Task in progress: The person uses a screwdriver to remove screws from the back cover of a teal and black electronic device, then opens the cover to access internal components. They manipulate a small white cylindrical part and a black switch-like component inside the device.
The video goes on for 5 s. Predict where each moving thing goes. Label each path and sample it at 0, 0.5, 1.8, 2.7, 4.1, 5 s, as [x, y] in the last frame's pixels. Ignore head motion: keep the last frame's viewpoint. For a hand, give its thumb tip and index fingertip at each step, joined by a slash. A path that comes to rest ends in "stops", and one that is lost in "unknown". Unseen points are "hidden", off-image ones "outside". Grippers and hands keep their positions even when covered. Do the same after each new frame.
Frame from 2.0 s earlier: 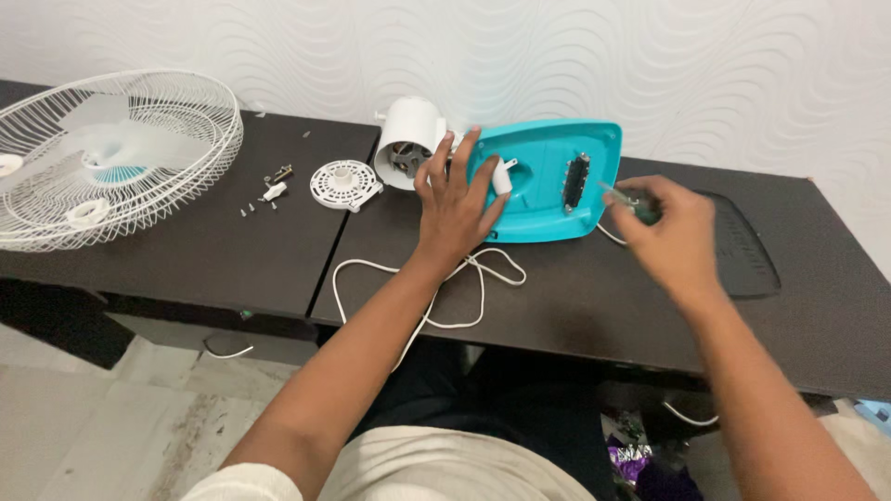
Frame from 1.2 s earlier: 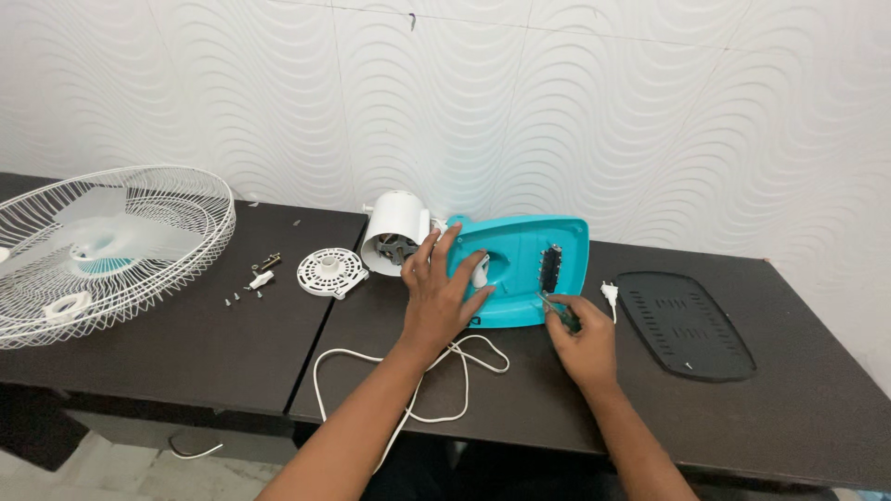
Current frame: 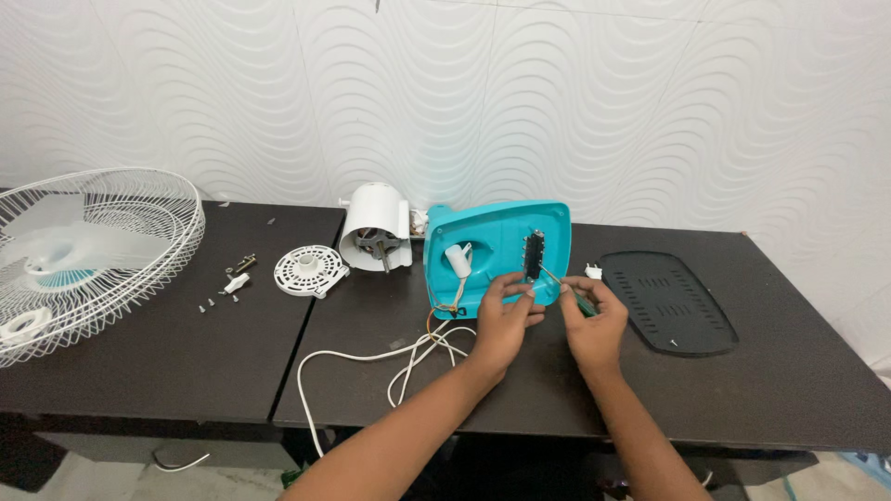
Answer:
green-handled screwdriver: [572, 294] [571, 306] [566, 307] [560, 305] stops
right hand: [563, 286]/[564, 279] [564, 301]/[560, 296] [557, 301]/[556, 294] [555, 299]/[555, 298] [549, 310]/[551, 298] [552, 309]/[554, 298]

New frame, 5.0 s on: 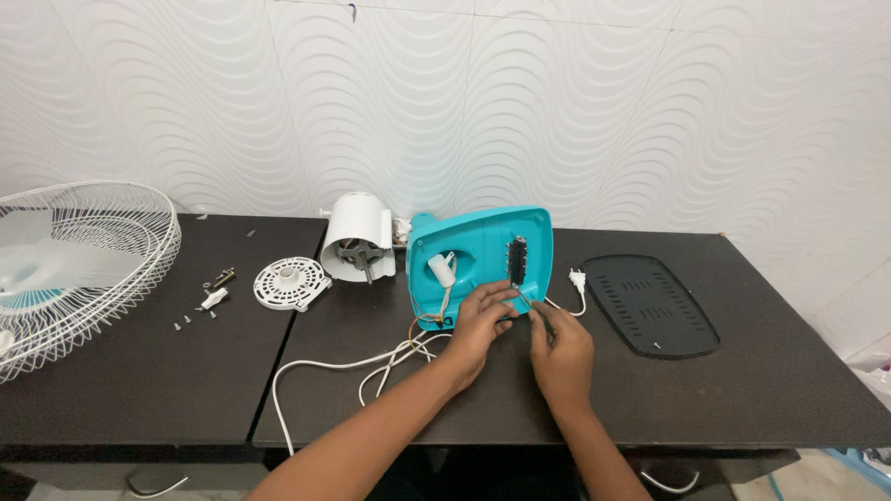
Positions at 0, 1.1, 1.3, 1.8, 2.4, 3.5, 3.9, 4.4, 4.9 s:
left hand: [506, 305]/[508, 285] [505, 312]/[507, 283] [508, 310]/[510, 280] [508, 263]/[524, 240] [534, 224]/[511, 217] [525, 244]/[509, 216] [524, 244]/[509, 215] [524, 244]/[509, 215] [526, 240]/[515, 208]
right hand: [533, 315]/[535, 304] [532, 316]/[531, 298] [531, 313]/[532, 296] [532, 310]/[539, 302] [531, 311]/[536, 302] [528, 312]/[533, 301] [529, 311]/[528, 292] [526, 306]/[534, 305] [524, 296]/[535, 302]

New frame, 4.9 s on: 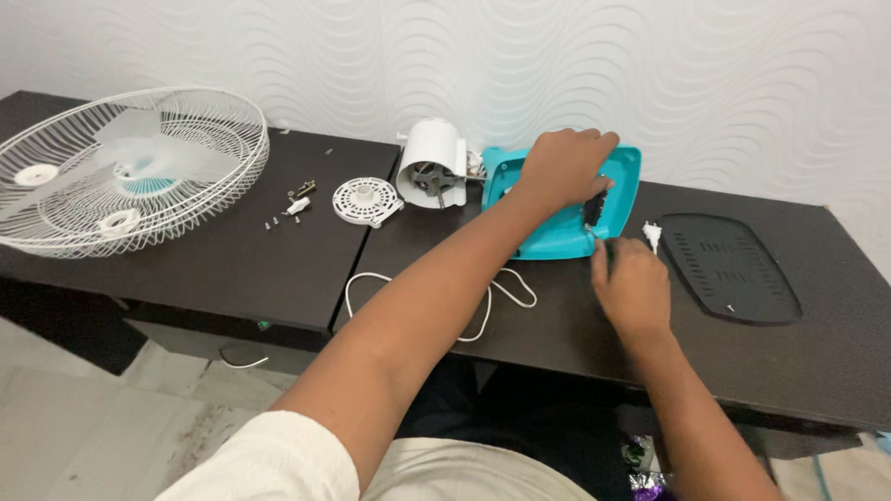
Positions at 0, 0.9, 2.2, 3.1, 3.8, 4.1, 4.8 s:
right hand: [598, 242]/[609, 250] [601, 248]/[612, 250] [618, 264]/[603, 237] [618, 261]/[605, 234] [611, 269]/[602, 241] [600, 257]/[610, 250] [603, 254]/[614, 247]

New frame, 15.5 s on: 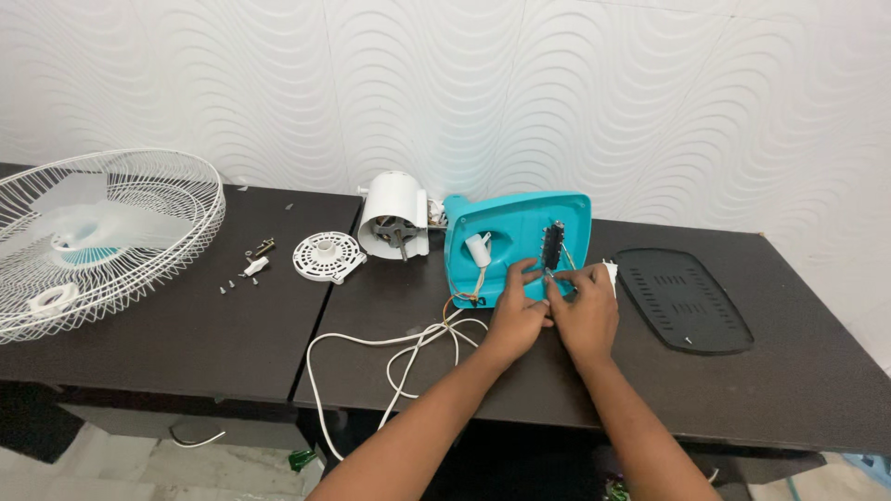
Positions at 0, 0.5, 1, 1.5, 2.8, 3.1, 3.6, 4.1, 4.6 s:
green-handled screwdriver: [574, 270] [573, 277] [563, 277] [570, 273] [716, 327] [709, 309] [595, 261] [587, 259] [583, 256]
small silver screw: [547, 276] [547, 278] [544, 281] [545, 285] [691, 337] stops
left hand: [544, 301]/[534, 261] [535, 280]/[535, 275] [536, 278]/[542, 284] [538, 278]/[542, 281] [560, 309]/[559, 299] [566, 303]/[566, 297] [542, 228]/[561, 180] [534, 213]/[561, 192] [532, 215]/[560, 193]
right hand: [547, 282]/[558, 278] [551, 283]/[554, 271] [544, 283]/[543, 267] [546, 287]/[547, 274] [695, 338]/[697, 331] [688, 313]/[685, 304] [581, 257]/[584, 246] [574, 256]/[576, 240] [573, 252]/[572, 239]

